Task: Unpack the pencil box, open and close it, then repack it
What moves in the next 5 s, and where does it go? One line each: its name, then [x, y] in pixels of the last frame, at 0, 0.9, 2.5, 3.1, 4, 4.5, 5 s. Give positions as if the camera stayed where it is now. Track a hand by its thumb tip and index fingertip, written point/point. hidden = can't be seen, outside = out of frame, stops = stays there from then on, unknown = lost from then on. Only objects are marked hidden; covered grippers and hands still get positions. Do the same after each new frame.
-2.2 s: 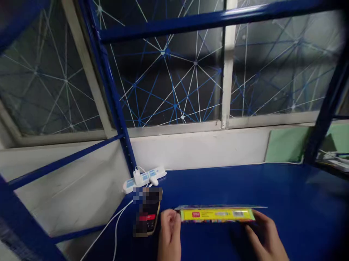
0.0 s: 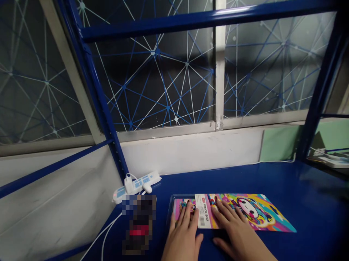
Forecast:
colorful cartoon pencil box with green body: [194, 212] [196, 214] [202, 209] [200, 207] [198, 206] [197, 196] [199, 195]
printed cardboard backing card: [242, 212] [252, 205] outside [219, 253] [218, 242] stops
clear plastic blister tray: [188, 199] [197, 208] [206, 208] [204, 206] [198, 201] [198, 195] [201, 193]
left hand: [195, 236]/[197, 211] [205, 239]/[203, 210] [197, 199]/[199, 192] [204, 213]/[203, 202] outside/[212, 201] [215, 243]/[206, 190] [195, 196]/[188, 181]
right hand: [221, 235]/[211, 208] [242, 214]/[227, 203] outside outside/[177, 248] [210, 217]/[204, 196] [206, 206]/[206, 191] [206, 194]/[206, 187]

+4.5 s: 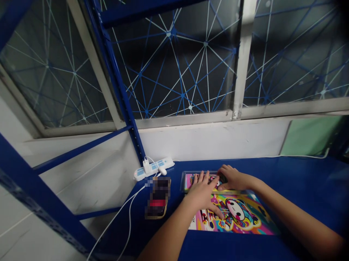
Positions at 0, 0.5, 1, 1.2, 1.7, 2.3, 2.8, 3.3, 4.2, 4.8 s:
colorful cartoon pencil box with green body: [209, 181] [211, 180] [223, 192] [224, 213] [224, 217] [226, 216] [233, 225] [235, 227] [235, 224] [230, 215]
left hand: [226, 220]/[218, 176] [208, 180]/[201, 166] [202, 201]/[210, 190] [199, 223]/[213, 214] [203, 235]/[204, 209] [199, 235]/[188, 197] [202, 240]/[189, 198] [204, 243]/[197, 200] [205, 241]/[196, 199] [200, 220]/[193, 198]
right hand: [218, 190]/[218, 177] [218, 179]/[219, 174] [242, 199]/[232, 187] [258, 234]/[247, 218] [256, 241]/[245, 218] [257, 232]/[246, 209] [260, 208]/[252, 203] [264, 207]/[261, 202] [268, 207]/[259, 200] [266, 236]/[255, 209]

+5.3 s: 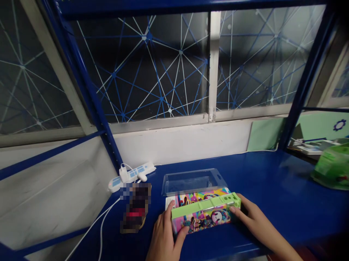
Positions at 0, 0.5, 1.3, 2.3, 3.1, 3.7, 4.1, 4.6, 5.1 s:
left hand: [180, 224]/[172, 204] [182, 228]/[173, 203] [181, 236]/[169, 200] [182, 236]/[169, 200] [178, 243]/[175, 206] [175, 247]/[185, 217] [179, 239]/[185, 217] unknown
right hand: [230, 207]/[227, 197] [229, 208]/[227, 197] [192, 207]/[194, 203] [197, 200]/[195, 201] [205, 208]/[201, 206] [240, 240]/[231, 202] [238, 234]/[229, 206] [238, 237]/[226, 209] [240, 229]/[230, 210]

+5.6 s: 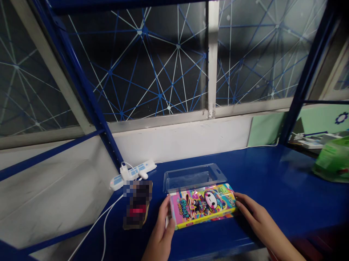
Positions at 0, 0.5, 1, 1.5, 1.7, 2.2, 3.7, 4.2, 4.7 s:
colorful cartoon pencil box with green body: [203, 205] [204, 205] [206, 207] [207, 207] [208, 210] [210, 215] [205, 204] [191, 174] [192, 176]
left hand: [171, 216]/[169, 198] [182, 223]/[171, 199] [180, 218]/[174, 201] [188, 226]/[179, 202] [186, 235]/[178, 201] [180, 230]/[171, 200] [182, 227]/[164, 193] [177, 184]/[168, 173] [179, 186]/[168, 177]
right hand: [237, 203]/[231, 194] [229, 214]/[226, 195] [233, 213]/[228, 196] [232, 214]/[229, 196] [235, 211]/[231, 194] [241, 218]/[234, 200] [232, 218]/[231, 184] [206, 177]/[205, 161] [207, 180]/[206, 165]

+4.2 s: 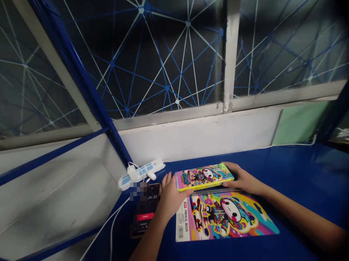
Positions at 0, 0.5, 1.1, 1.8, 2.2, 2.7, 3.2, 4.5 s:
colorful cartoon pencil box with green body: [204, 177] [205, 179] [207, 185] [205, 183] [203, 181] [203, 182] [203, 187] [204, 186]
printed cardboard backing card: [225, 216] [225, 216] [219, 223] [250, 238] [245, 234] [284, 191] [274, 176] [271, 174]
clear plastic blister tray: [210, 189] [210, 189] [208, 185] [210, 186] [207, 180] [206, 172] stops
left hand: [189, 189]/[178, 174] [191, 191]/[178, 178] [190, 191]/[193, 179] [198, 190]/[201, 187] [217, 181]/[214, 169] [222, 185]/[221, 173] [217, 195]/[221, 176] [216, 193]/[220, 174]
right hand: [223, 183]/[220, 163] [225, 186]/[222, 167] [234, 209]/[224, 191] [226, 238]/[223, 212] [214, 230]/[223, 213] [261, 180]/[274, 191] [253, 173]/[268, 177] [246, 169]/[261, 174]

